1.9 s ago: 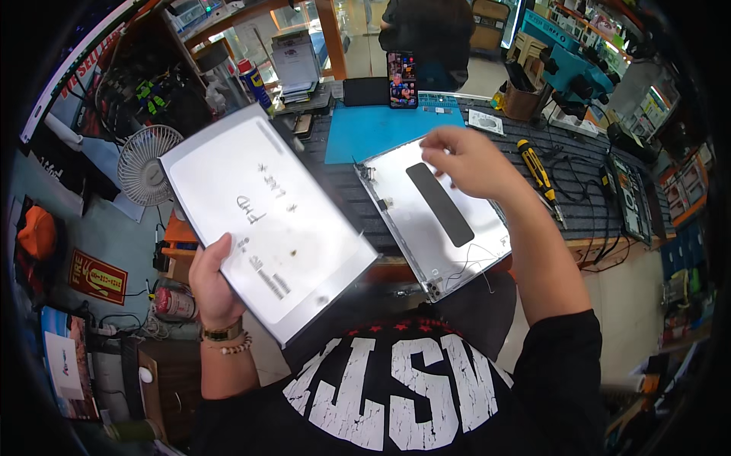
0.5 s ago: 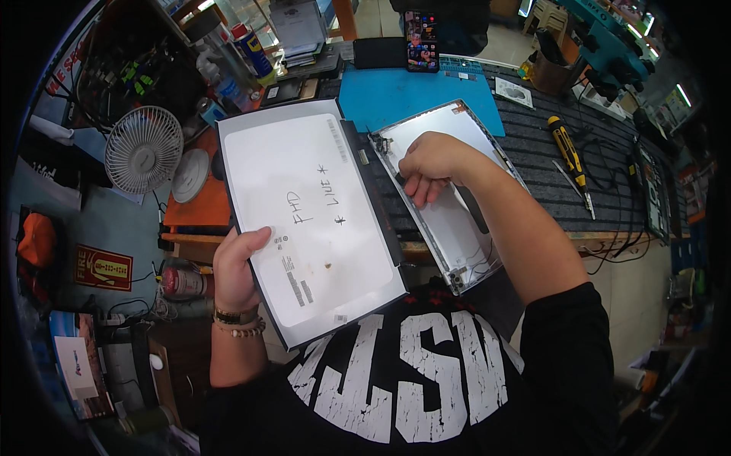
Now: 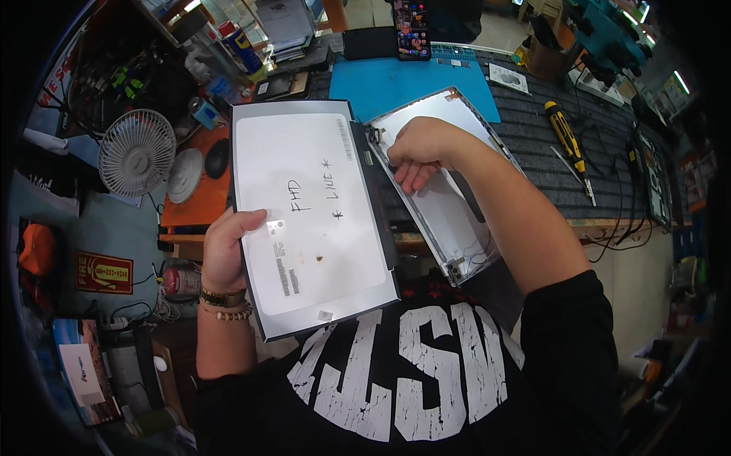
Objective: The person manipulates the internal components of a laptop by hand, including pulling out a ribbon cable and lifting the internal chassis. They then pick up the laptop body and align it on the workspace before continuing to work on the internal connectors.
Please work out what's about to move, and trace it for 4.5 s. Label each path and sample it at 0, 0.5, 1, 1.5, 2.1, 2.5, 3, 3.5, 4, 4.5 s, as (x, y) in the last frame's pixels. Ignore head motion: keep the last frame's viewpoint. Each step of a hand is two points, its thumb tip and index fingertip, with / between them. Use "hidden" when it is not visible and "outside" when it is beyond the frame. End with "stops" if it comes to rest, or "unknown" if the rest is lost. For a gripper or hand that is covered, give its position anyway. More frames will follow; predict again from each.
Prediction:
laptop LCD panel with white back: (311, 214) (317, 219) (322, 221) (322, 216) (321, 215) (321, 213) (325, 212) (329, 204) (333, 202) (336, 200)
left hand: (255, 215)/(284, 203) (263, 217)/(291, 211) (270, 213)/(296, 210) (272, 201)/(298, 199) (272, 198)/(300, 191) (274, 195)/(301, 187) (279, 189)/(305, 182) (285, 175)/(309, 182) (293, 169)/(315, 178) (297, 169)/(316, 172)

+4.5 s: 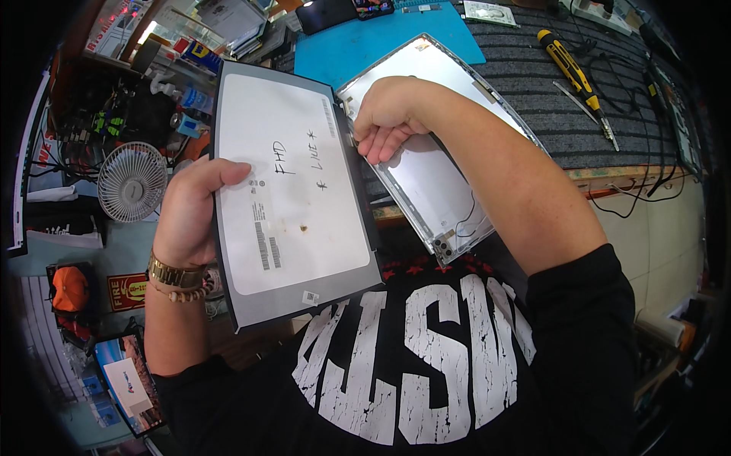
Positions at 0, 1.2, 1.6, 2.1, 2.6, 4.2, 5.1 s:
left hand: (241, 170)/(269, 166) (243, 167)/(272, 164) (244, 164)/(273, 162) (249, 163)/(277, 156) (248, 160)/(277, 155) (246, 150)/(265, 152) (244, 155)/(264, 155)

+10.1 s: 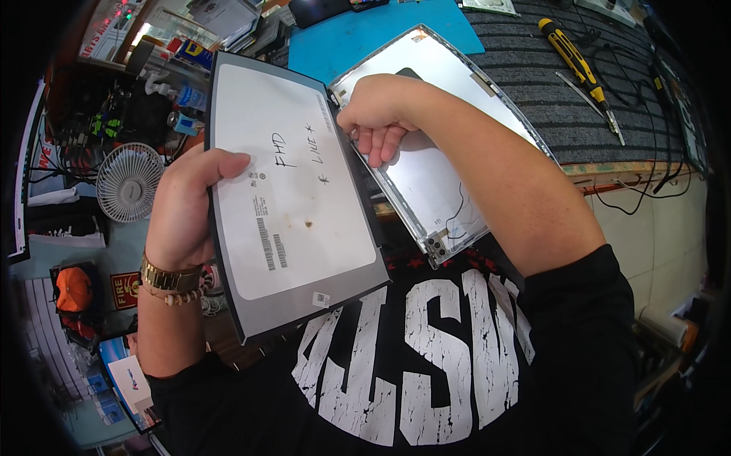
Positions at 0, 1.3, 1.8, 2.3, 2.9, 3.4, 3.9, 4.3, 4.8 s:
laptop LCD panel with white back: (294, 187) (294, 188) (297, 186) (304, 180) (299, 192) (437, 110) (456, 111) stops
silver laptop lid: (434, 142) (434, 142) (434, 142) (434, 142) (434, 142) (434, 142) (435, 139) (448, 137) (450, 137)
left hand: (237, 157)/(258, 151) (239, 161)/(260, 155) (243, 149)/(273, 149) (250, 145)/(271, 145) (264, 124)/(281, 136) (262, 68)/(302, 98) (338, 123)/(335, 114) (350, 122)/(344, 118) (345, 115)/(341, 113)
right hand: (354, 134)/(367, 145) (358, 134)/(371, 147) (356, 133)/(363, 141) (353, 127)/(358, 140) (350, 304)/(317, 209) (491, 182)/(471, 151) (547, 163)/(536, 130) (542, 185)/(538, 144) (546, 183)/(544, 143)

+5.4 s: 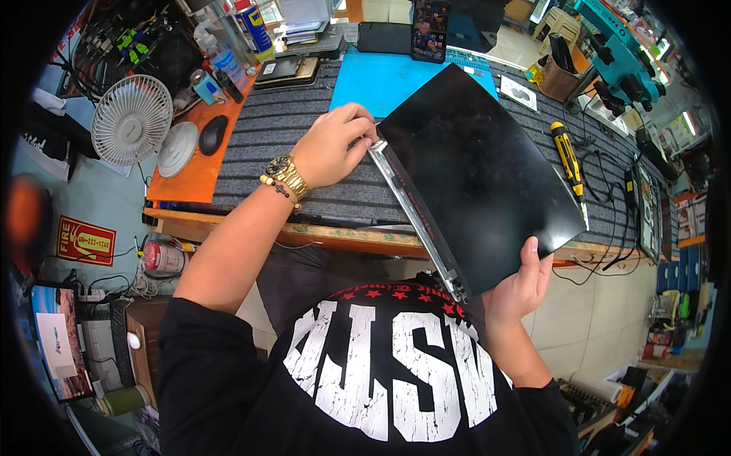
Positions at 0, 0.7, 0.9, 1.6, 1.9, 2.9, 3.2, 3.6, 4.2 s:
laptop LCD panel with white back: (480, 178) (475, 183) (476, 186) (478, 195) (478, 193) (460, 194) (459, 199) (462, 201) (462, 192)
thin antenna wires: (480, 261) (480, 261) (480, 261) (480, 261) (480, 261) (508, 300) (509, 299) (542, 167) (542, 167)
left hand: (367, 143)/(370, 140) (362, 137)/(368, 127) (364, 137)/(369, 128) (564, 192)/(536, 173) (571, 194)/(531, 179) (544, 204)/(521, 184) (534, 208)/(518, 186) (506, 129)/(490, 122) (412, 109)/(402, 111)
right hand: (534, 242)/(532, 215) (541, 238)/(543, 209) (540, 241)/(545, 208) (530, 244)/(540, 209) (526, 253)/(526, 230) (507, 316)/(511, 312) (514, 314)/(518, 309) (587, 278)/(584, 265) (523, 257)/(507, 262)

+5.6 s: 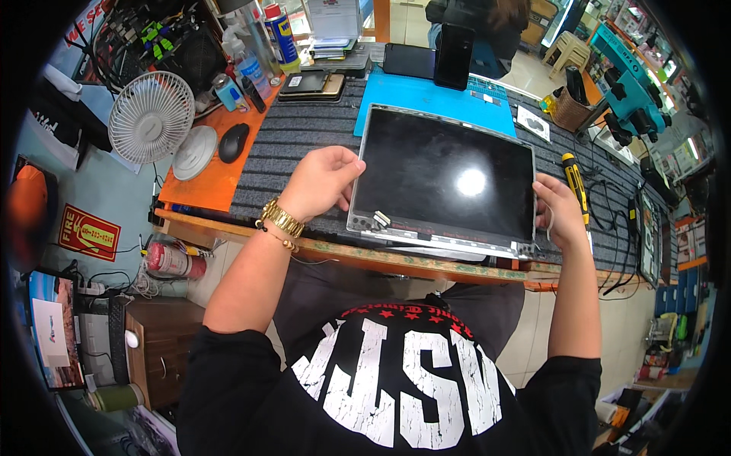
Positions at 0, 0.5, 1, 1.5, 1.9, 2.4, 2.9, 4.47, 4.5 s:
laptop base with exposed motherboard: (651, 234) (651, 234) (651, 234) (651, 234) (651, 234) (651, 234) (648, 236) (661, 248) (662, 250)
long black plastic strip: hidden hidden (643, 228) (644, 228) (665, 228) (668, 240) (666, 238) (675, 237) (675, 237)
left hand: (365, 165)/(363, 173) (356, 153)/(352, 160) (308, 201)/(313, 193) (314, 205)/(315, 200) (315, 206)/(315, 202) (309, 207)/(312, 204) (320, 205)/(317, 198) (312, 207)/(311, 204) (311, 208)/(311, 205)
right hand: (539, 183)/(530, 180) (525, 172)/(519, 176) (654, 284)/(650, 284) (641, 262)/(639, 272) (663, 267)/(659, 270) (669, 277)/(667, 278) (669, 277)/(668, 275) (669, 279)/(670, 275) (670, 283)/(671, 279)

